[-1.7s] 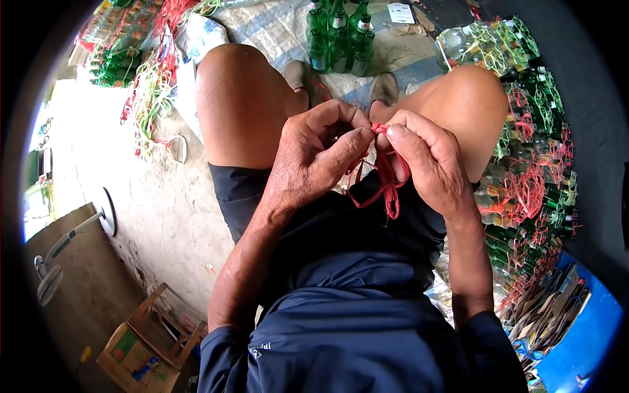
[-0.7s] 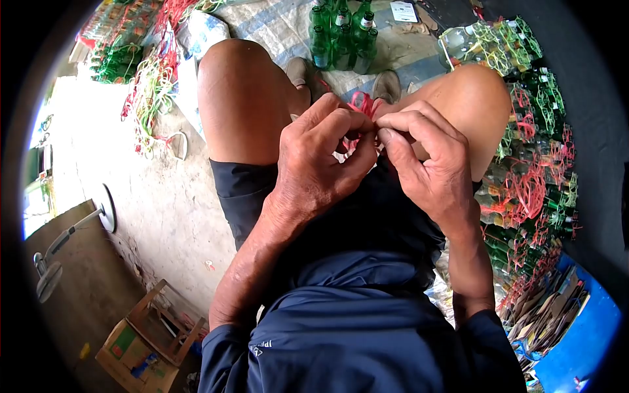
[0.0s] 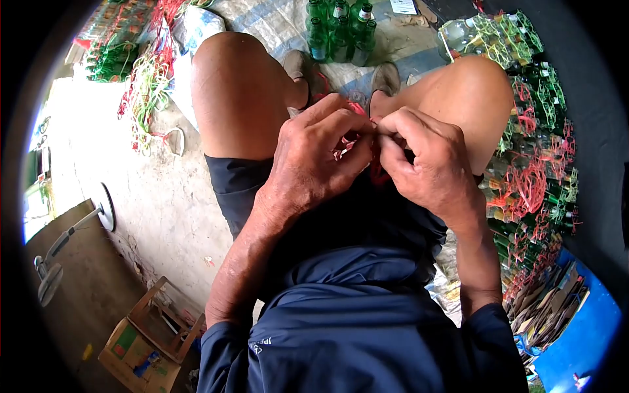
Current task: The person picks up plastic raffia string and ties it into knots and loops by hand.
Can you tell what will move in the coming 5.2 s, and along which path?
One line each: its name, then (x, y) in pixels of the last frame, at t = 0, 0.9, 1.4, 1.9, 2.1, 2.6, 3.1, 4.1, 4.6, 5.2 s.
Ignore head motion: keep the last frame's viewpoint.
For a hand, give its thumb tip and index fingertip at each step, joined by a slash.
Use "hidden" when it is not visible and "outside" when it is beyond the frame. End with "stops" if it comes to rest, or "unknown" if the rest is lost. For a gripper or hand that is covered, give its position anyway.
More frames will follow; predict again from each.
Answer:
red plastic raffia string: (375, 157) (367, 116) (362, 117) (359, 116) (358, 117) (351, 120) (352, 120) (362, 128) (363, 126) (365, 134)
left hand: (361, 137)/(363, 127) (364, 141)/(363, 136) (361, 142)/(361, 137) (360, 145)/(356, 140) (357, 146)/(358, 148) (353, 147)/(355, 149) (353, 145)/(355, 147) (355, 142)/(358, 145) stops
right hand: (394, 134)/(390, 127) (396, 139)/(399, 133) (390, 140)/(394, 136) (382, 142)/(384, 138) (382, 142)/(383, 140) (378, 144)/(377, 138) (377, 142)/(375, 136) (383, 145)/(381, 141) (386, 147)/(381, 138) (384, 151)/(382, 140)

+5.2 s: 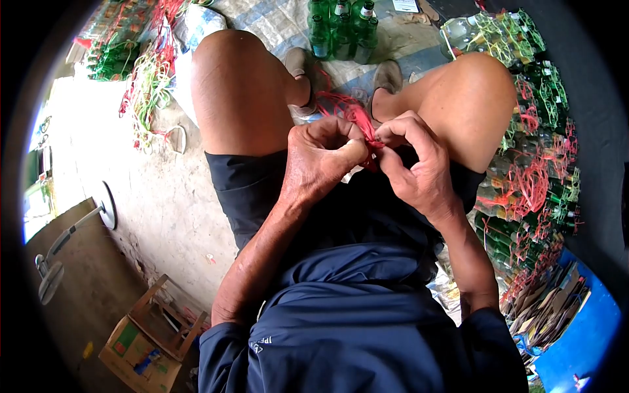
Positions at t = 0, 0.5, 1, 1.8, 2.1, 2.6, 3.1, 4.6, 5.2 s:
red plastic raffia string: (367, 130) (372, 136) (371, 134) (369, 120) (368, 123) (365, 128) (365, 126) (361, 129) (359, 155)
left hand: (360, 142)/(362, 145) (362, 141)/(361, 144) (356, 138)/(358, 142) (378, 135)/(373, 123) (364, 126)/(364, 129) (351, 120)/(358, 123) (347, 115)/(357, 113) (352, 130)/(352, 128) (355, 138)/(357, 140)
right hand: (386, 148)/(384, 136) (385, 151)/(387, 147) (389, 141)/(391, 140) (383, 119)/(378, 129) (382, 122)/(380, 127) (384, 136)/(387, 131) (365, 149)/(380, 133) (396, 129)/(393, 117) (382, 140)/(372, 131)

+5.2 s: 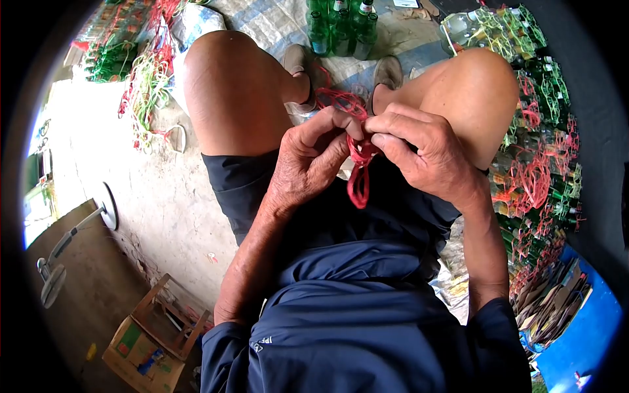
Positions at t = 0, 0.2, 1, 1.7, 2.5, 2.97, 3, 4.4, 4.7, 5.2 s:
red plastic raffia string: (361, 152) (360, 153) (362, 148) (370, 150) (373, 150) (386, 139) (386, 138) (358, 111) (354, 107) (378, 110)
left hand: (356, 135)/(359, 138) (357, 135)/(360, 140) (357, 137)/(358, 140) (359, 147)/(361, 145) (364, 155)/(366, 151) (363, 157)/(364, 151) (363, 157)/(365, 152) (312, 88)/(319, 90) (300, 78)/(307, 79) (301, 64)/(306, 61)
right hand: (384, 137)/(373, 128) (381, 141)/(373, 133) (389, 130)/(387, 131) (393, 134)/(394, 132) (395, 136)/(388, 131) (425, 103)/(411, 105) (426, 101)/(411, 104) (401, 123)/(400, 123) (423, 125)/(420, 124) (536, 98)/(517, 93)

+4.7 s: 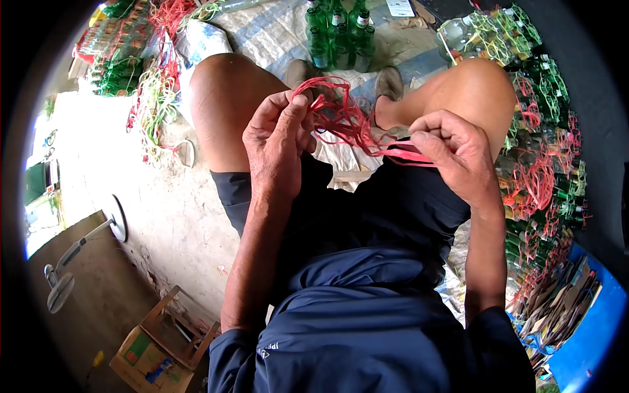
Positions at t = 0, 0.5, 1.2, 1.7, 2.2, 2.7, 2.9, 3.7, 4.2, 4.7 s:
red plastic raffia string: (351, 123) (372, 125) (413, 119) (385, 106) (419, 95) (371, 100) (339, 93) (224, 105) (263, 42) (317, 81)
left hand: (299, 98)/(307, 98) (300, 85)/(304, 81) (256, 45)/(257, 30) (117, 35)/(126, 18) unknown
right hand: (417, 136)/(414, 135) (526, 99)/(506, 96) (605, 118)/(590, 98) (599, 147)/(592, 131) (618, 185)/(616, 170) (602, 204)/(603, 191) (589, 201)/(590, 192) (559, 161)/(560, 149) (292, 87)/(301, 56) (348, 78)/(340, 81)

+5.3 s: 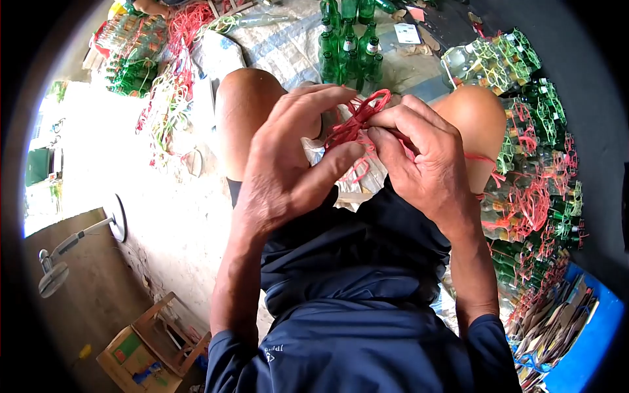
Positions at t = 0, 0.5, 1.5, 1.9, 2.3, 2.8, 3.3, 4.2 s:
red plastic raffia string: (357, 123) (355, 138) (355, 144) (357, 141) (357, 145) (358, 149) (354, 151) (359, 156)
left hand: (360, 146)/(349, 98) (353, 144)/(349, 134) (350, 147)/(351, 142) (345, 149)/(342, 136) (344, 154)/(349, 145) (348, 159)/(345, 149) (339, 154)/(338, 150) (342, 156)/(344, 153)
right hand: (379, 131)/(379, 125) (379, 137)/(377, 123) (376, 144)/(376, 142) (374, 144)/(373, 142) (373, 149)/(372, 148) (375, 145)/(375, 146) (374, 148)/(374, 148) (379, 156)/(381, 154)

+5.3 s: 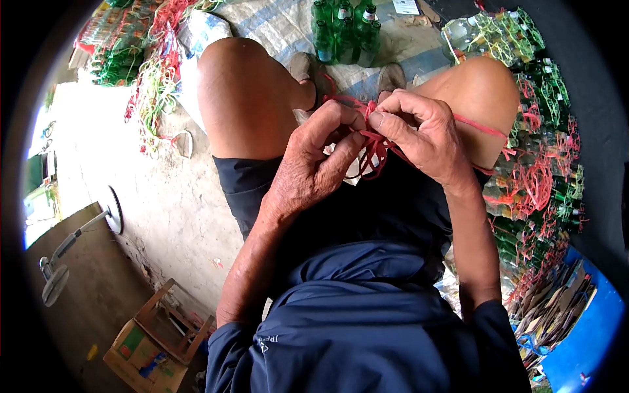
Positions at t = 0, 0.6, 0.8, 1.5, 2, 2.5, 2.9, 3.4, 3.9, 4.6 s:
red plastic raffia string: (374, 140) (388, 118) (394, 117) (399, 112) (377, 124) (357, 111) (360, 112) (361, 112) (384, 112) (402, 102)
left hand: (361, 140)/(360, 131) (363, 142)/(363, 136) (364, 148)/(363, 140) (365, 158)/(368, 149) (359, 142)/(357, 138) (332, 104)/(335, 101) (325, 95)/(331, 94) (321, 92)/(335, 98) (350, 113)/(351, 117) (326, 167)/(327, 171)
right hand: (374, 115)/(376, 121) (417, 82)/(409, 93) (432, 76)/(420, 85) (463, 57)/(445, 59) (409, 85)/(387, 74) (384, 109)/(371, 100) (383, 113)/(374, 106) (392, 118)/(382, 132) (428, 105)/(422, 114) (459, 64)/(449, 49)

